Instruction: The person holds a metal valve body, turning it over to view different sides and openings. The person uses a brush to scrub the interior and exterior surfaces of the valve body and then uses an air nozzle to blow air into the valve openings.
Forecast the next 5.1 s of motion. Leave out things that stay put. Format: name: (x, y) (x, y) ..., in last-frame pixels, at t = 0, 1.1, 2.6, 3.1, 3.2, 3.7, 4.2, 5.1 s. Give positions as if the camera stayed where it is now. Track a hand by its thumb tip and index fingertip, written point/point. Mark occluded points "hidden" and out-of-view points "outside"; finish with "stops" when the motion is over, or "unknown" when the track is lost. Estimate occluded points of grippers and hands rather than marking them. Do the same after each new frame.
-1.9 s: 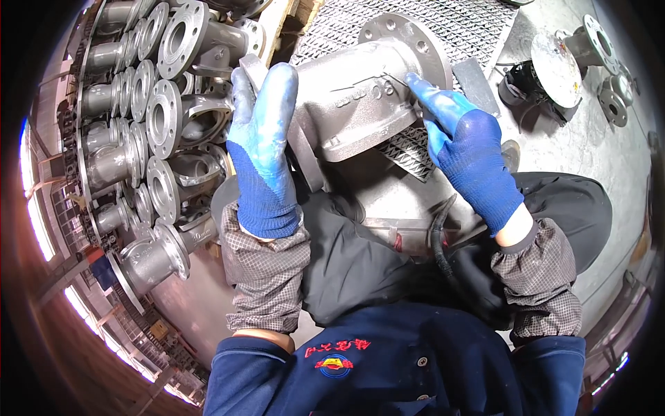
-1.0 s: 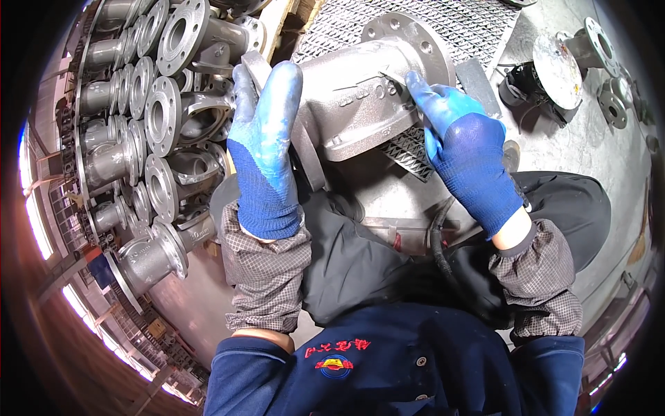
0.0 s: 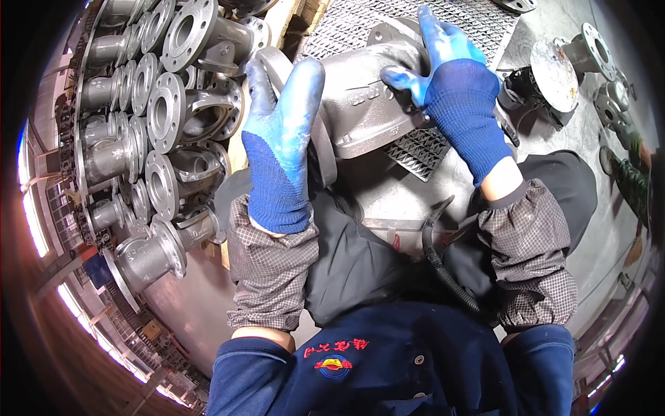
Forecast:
grey flanged metal valve body: (353, 102) (442, 120) (373, 92) (390, 81) (400, 81) (390, 100) (382, 108) (360, 123)
thin metal scraper tool: hidden (472, 20) hidden hidden hidden (506, 109) (506, 99) hidden
left hand: (307, 98)/(318, 62) (418, 103)/(390, 12) (319, 44)/(332, 45) (274, 58)/(281, 46) (311, 45)/(330, 33) (291, 83)/(319, 73) (317, 117)/(305, 80) (286, 122)/(282, 90)
right hand: (393, 63)/(426, 19) (459, 22)/(449, 33) (416, 44)/(401, 20) (450, 61)/(447, 65) (474, 67)/(465, 67) (487, 112)/(477, 94) (488, 105)/(471, 95) (431, 123)/(430, 97)

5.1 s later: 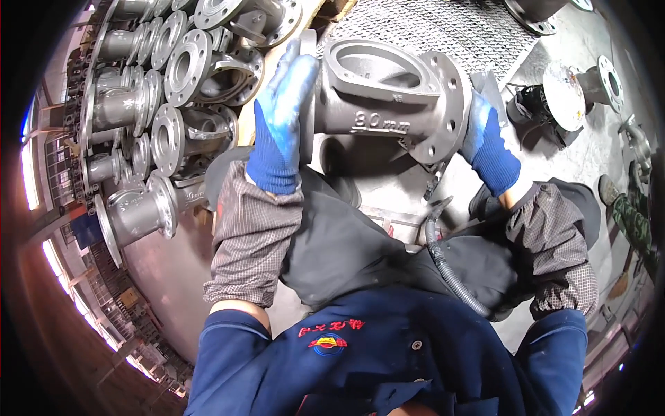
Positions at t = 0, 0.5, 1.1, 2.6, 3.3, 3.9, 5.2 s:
grey flanged metal valve body: (380, 102) (388, 90) (406, 71) (414, 103) (402, 95) (411, 112) (463, 121)
thin metal scraper tool: hidden hidden hidden (526, 100) hidden hidden (554, 110)
left hand: (313, 87)/(318, 56) (313, 53)/(322, 23) (348, 54)/(367, 24) (361, 63)/(387, 33) (335, 58)/(344, 48) (362, 32)/(385, 19) (429, 92)/(422, 100)
right hand: (444, 116)/(447, 93) (463, 96)/(457, 91) (478, 94)/(468, 94) (504, 95)/(493, 92) (509, 85)/(485, 84) (463, 82)/(462, 52) (535, 103)/(527, 83)

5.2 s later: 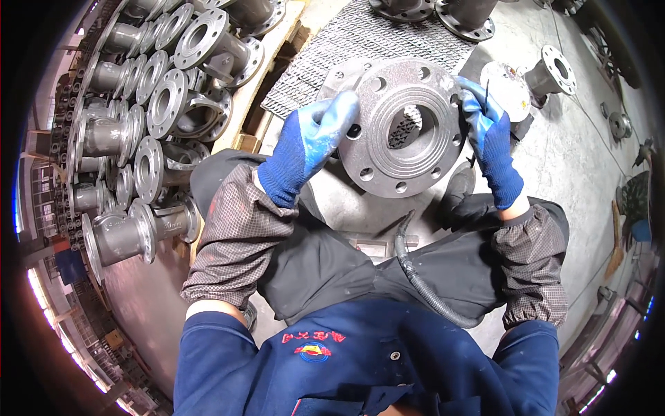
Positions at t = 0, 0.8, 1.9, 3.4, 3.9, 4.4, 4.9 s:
grey flanged metal valve body: (395, 125) (408, 127) (367, 114) (125, 152) (114, 151) stops
thin metal scraper tool: (486, 99) (492, 123) (468, 65) (177, 84) (398, 221) (464, 101) (452, 107)
grey flanged metal valve body: (401, 8) (401, 8) (401, 8) (401, 8) (401, 8) outside outside
left hand: (355, 102)/(356, 112) (394, 91)/(372, 105) (317, 96)/(328, 93) (111, 131)/(95, 124) (148, 66)/(138, 68) outside (426, 3)/outside
right hand: (466, 97)/(457, 81) (475, 116)/(458, 110) (442, 84)/(426, 59) (165, 102)/(184, 106) (385, 207)/(366, 225) (454, 112)/(412, 125) (438, 116)/(410, 114)

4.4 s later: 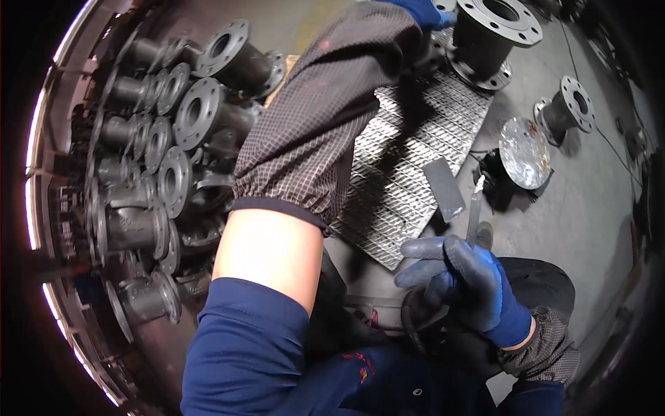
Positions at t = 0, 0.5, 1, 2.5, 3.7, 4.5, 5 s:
thin metal scraper tool: (473, 224) (460, 223) (453, 268) hidden (465, 272) (452, 245) (436, 123)
grey flanged metal valve body: (428, 47) (412, 60) (346, 194) (334, 188) (323, 204) (309, 216) (304, 210)
left hand: (439, 19)/outside (435, 60)/(421, 28) (338, 215)/(367, 184) (290, 190)/(279, 167) (279, 168)/(299, 176) (283, 186)/(287, 185) (231, 111)/(211, 88)
right hand: (459, 245)/(414, 249) (442, 242)/(415, 226) (460, 202)/(433, 196) (456, 182)/(435, 179) (457, 207)/(432, 213) (439, 164)/(416, 179) (416, 123)/(398, 144)

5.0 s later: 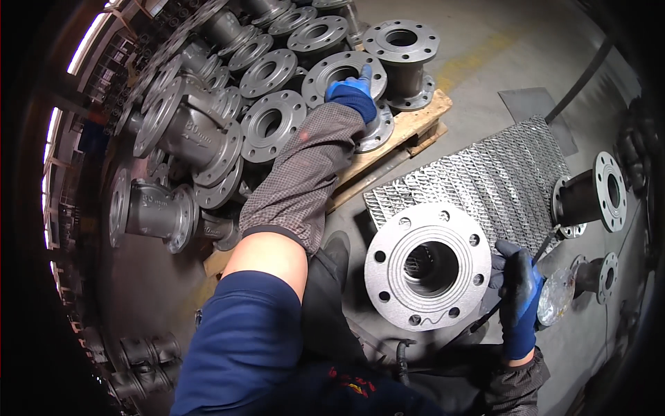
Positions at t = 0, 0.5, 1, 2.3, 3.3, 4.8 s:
thin metal scraper tool: (538, 255) (541, 224) (418, 96) (579, 338) (595, 353) (612, 285)
grey flanged metal valve body: (346, 88) (359, 97) (363, 113) (546, 252) stops
left hand: (372, 102)/(366, 67) (378, 114)/(374, 81) (388, 117)/(382, 91) (516, 292)/(531, 269) (472, 341)/(487, 332) (474, 353)/(484, 342)
right hand: (530, 247)/(502, 246) (528, 216)/(506, 218) (396, 86)/(397, 83) (602, 321)/(593, 291) (596, 324)/(595, 306) (598, 263)/(594, 258)

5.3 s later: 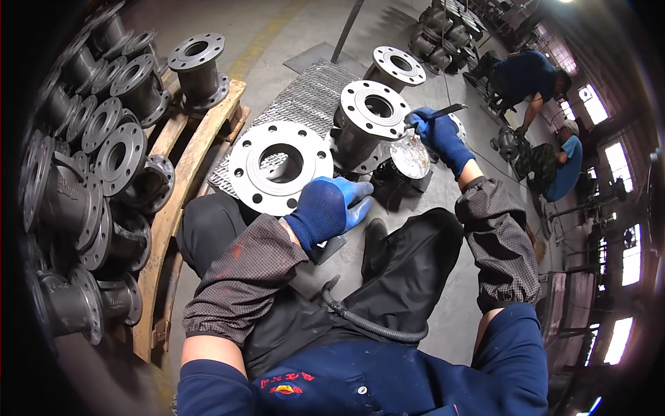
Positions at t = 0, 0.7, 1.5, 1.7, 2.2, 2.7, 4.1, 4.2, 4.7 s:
thin metal scraper tool: (436, 114) (452, 98) (430, 85) (415, 82) (399, 89) (425, 93) (427, 128) (417, 130) (475, 43)
left hand: (369, 200)/(370, 189) (370, 203)/(369, 190) (377, 207)/(375, 196) (378, 207)/(374, 196) (378, 205)/(375, 194) (376, 207)/(374, 197) (372, 216)/(366, 209) (371, 217)/(365, 210) (356, 228)/(355, 218)
right hand: (414, 119)/(410, 118) (424, 98)/(410, 96) (405, 77)/(401, 81) (392, 76)/(391, 77) (371, 84)/(365, 85) (407, 91)/(396, 104) (418, 127)/(413, 125) (417, 125)/(411, 122) (464, 60)/(457, 51)

